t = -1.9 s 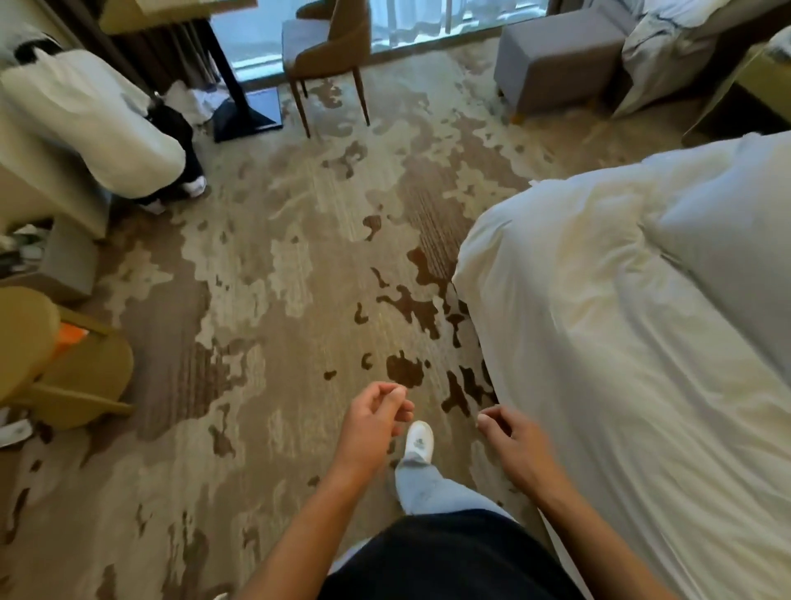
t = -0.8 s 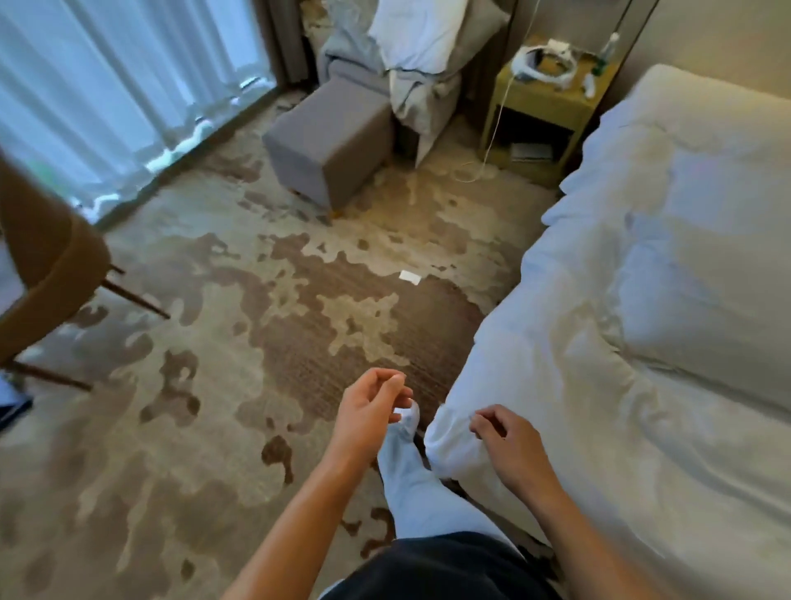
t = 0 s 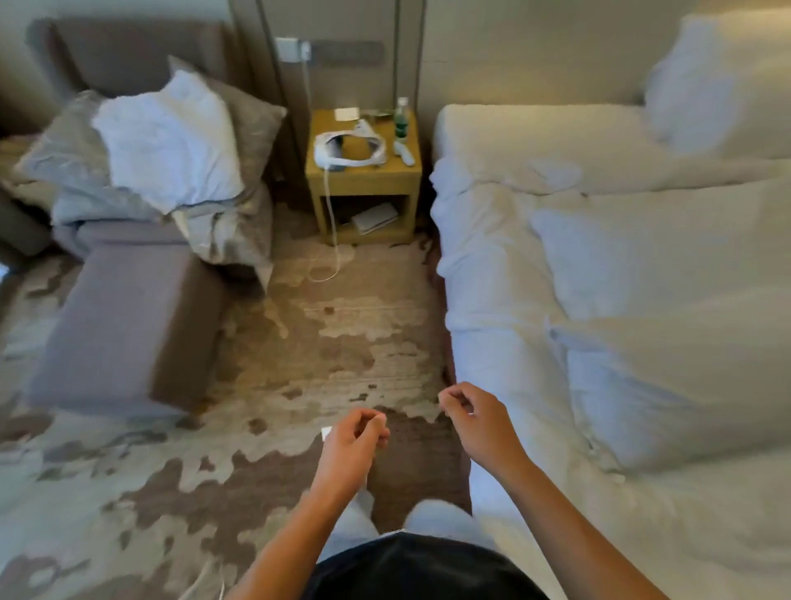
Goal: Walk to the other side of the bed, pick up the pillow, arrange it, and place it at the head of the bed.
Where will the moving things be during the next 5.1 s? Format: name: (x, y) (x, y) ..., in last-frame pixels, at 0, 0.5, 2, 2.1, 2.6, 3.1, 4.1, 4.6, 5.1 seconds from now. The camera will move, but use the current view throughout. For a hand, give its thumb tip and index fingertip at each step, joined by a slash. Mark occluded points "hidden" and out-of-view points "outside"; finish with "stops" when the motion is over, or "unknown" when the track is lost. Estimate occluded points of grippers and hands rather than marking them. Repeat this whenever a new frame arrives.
large white pillow: (667, 250) (667, 250) (682, 241) (685, 239) (711, 180) (677, 122) (573, 84) (574, 81) (581, 104)
left hand: (379, 417)/(387, 422) (507, 251)/(510, 258) (607, 210)/(591, 215) (613, 209)/(603, 213) (690, 151)/(690, 155) (713, 83)/(717, 88) (597, 16)/(606, 19) (583, 24)/(585, 23) (577, 46)/(573, 45)
right hand: (441, 398)/(437, 405) (529, 318)/(523, 322) (598, 232)/(629, 240) (599, 231)/(632, 238) (645, 192)/(670, 216) (727, 122)/(782, 122) (624, 111)/(628, 136) (637, 95)/(647, 126) (638, 107)/(654, 118)

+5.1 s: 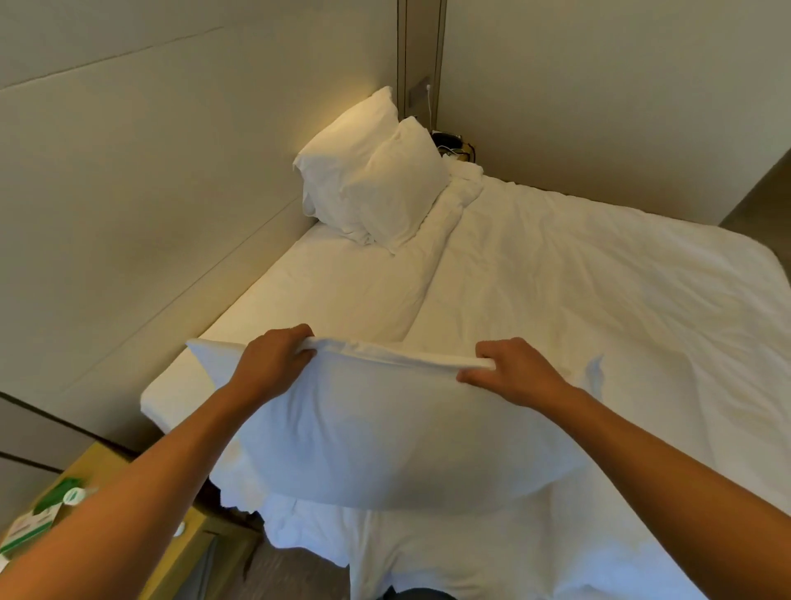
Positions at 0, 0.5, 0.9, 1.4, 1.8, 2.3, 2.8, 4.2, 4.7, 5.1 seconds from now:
large white pillow: (402, 423) (400, 423) (394, 421) (386, 422) (385, 426) (377, 396) (349, 337) (352, 358) (350, 353) (328, 325)
left hand: (310, 349)/(304, 352) (307, 330)/(303, 330) (308, 317)/(309, 320) (324, 332)/(318, 339) (323, 334)/(322, 348) (279, 285)/(287, 295) (210, 256)/(223, 264) (252, 270)/(251, 281) (238, 247)/(239, 261) (184, 209)/(188, 223)
right hand: (461, 376)/(490, 377) (484, 360)/(493, 366) (490, 348)/(495, 359) (497, 340)/(507, 354) (499, 345)/(509, 358) (479, 283)/(476, 297) (405, 247)/(405, 259) (390, 265)/(391, 273) (380, 238)/(380, 249) (327, 173)/(328, 183)

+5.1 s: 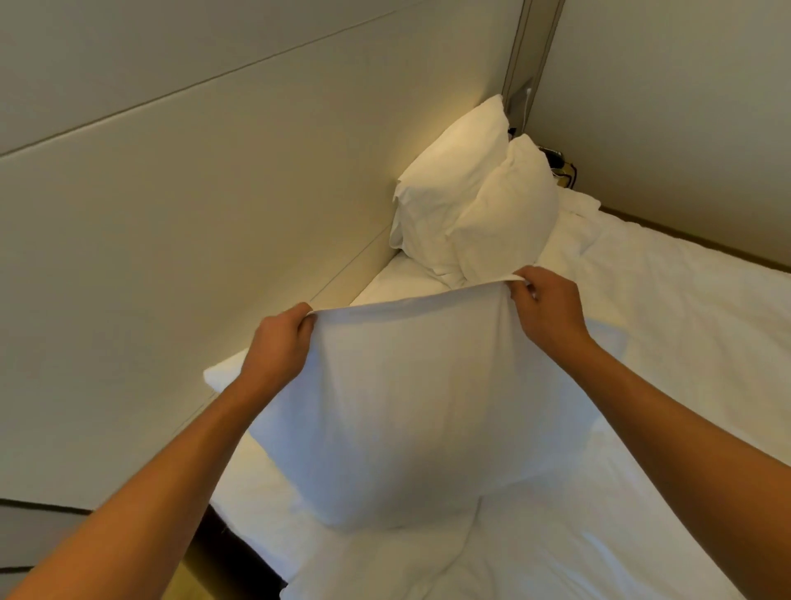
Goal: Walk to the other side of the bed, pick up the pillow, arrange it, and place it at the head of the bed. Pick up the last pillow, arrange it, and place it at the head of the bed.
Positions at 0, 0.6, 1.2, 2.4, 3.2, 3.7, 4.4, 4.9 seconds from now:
large white pillow: (420, 402) (350, 352) (378, 368) (333, 321) stops
smaller white pillow: (789, 520) (789, 520) (789, 520) (789, 520) (789, 520) (789, 520) (789, 520) outside
left hand: (307, 314)/(310, 332) (264, 339)/(274, 350) (283, 308)/(291, 325) (289, 332)/(279, 310) (321, 370)/(320, 354) (584, 515)/(575, 495) outside outside
right hand: (518, 279)/(511, 289) (440, 274)/(436, 281) (424, 234)/(423, 243) (339, 322)/(351, 301) (372, 368)/(385, 353) outside outside outside

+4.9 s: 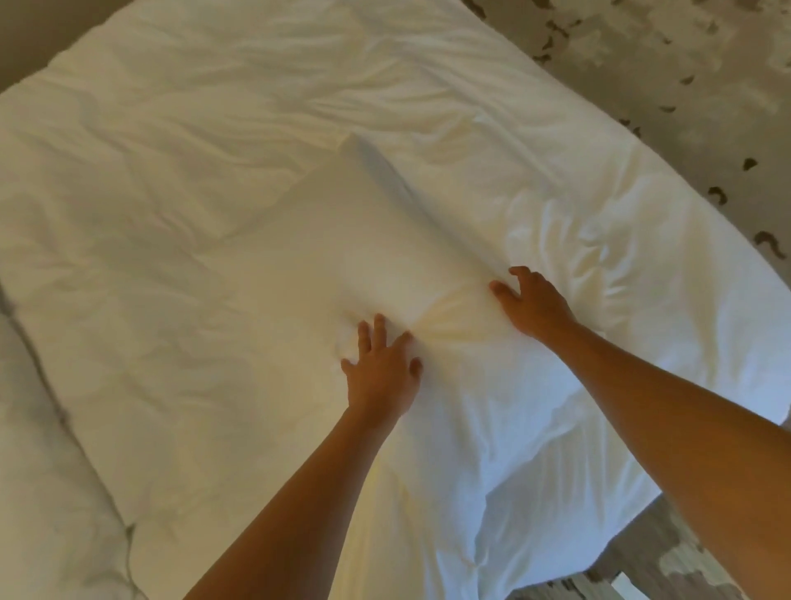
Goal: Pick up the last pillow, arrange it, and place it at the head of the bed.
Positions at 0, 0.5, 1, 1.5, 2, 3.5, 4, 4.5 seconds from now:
smaller white pillow: (395, 315) (399, 330) (321, 439) outside outside outside outside outside
left hand: (414, 360)/(409, 336) (380, 383)/(373, 373) (218, 517)/(207, 454) outside outside outside outside outside
right hand: (493, 283)/(512, 274) (449, 316)/(471, 305) (257, 493)/(296, 445) outside outside outside outside outside

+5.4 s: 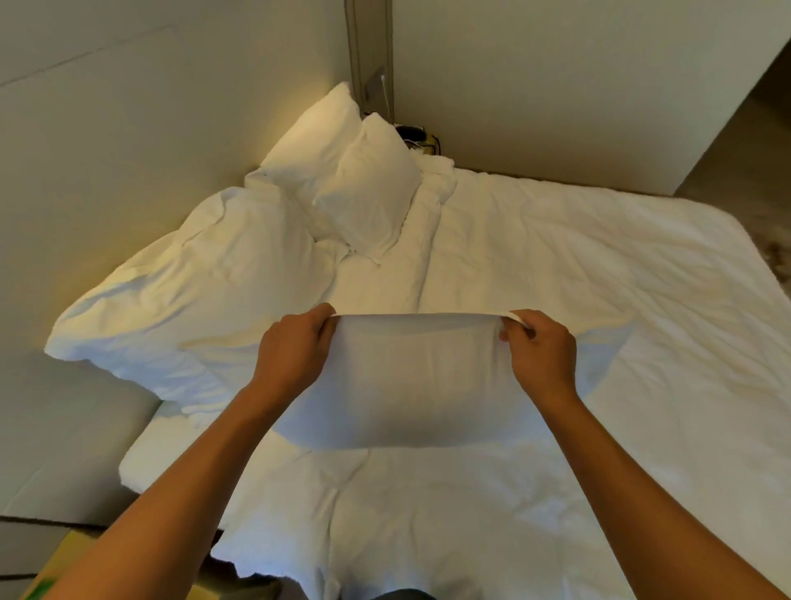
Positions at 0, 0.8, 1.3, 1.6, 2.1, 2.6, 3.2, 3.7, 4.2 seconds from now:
smaller white pillow: (420, 377) (309, 397) (314, 390) (326, 381) (314, 360) (274, 299) (291, 304) (300, 304) (323, 301)
left hand: (332, 316)/(329, 334) (240, 376)/(241, 389) (238, 378)/(244, 385) (243, 372)/(248, 379) (230, 345)/(232, 360) (192, 305)/(199, 322) (231, 306)/(240, 320) (247, 312)/(255, 327) (271, 304)/(279, 313)
right hand: (514, 320)/(501, 326) (382, 349)/(382, 358) (381, 343)/(379, 348) (382, 339)/(378, 343) (373, 303)/(372, 310) (313, 210)/(316, 218) (327, 225)/(330, 231) (327, 240)/(332, 248) (347, 228)/(352, 234)

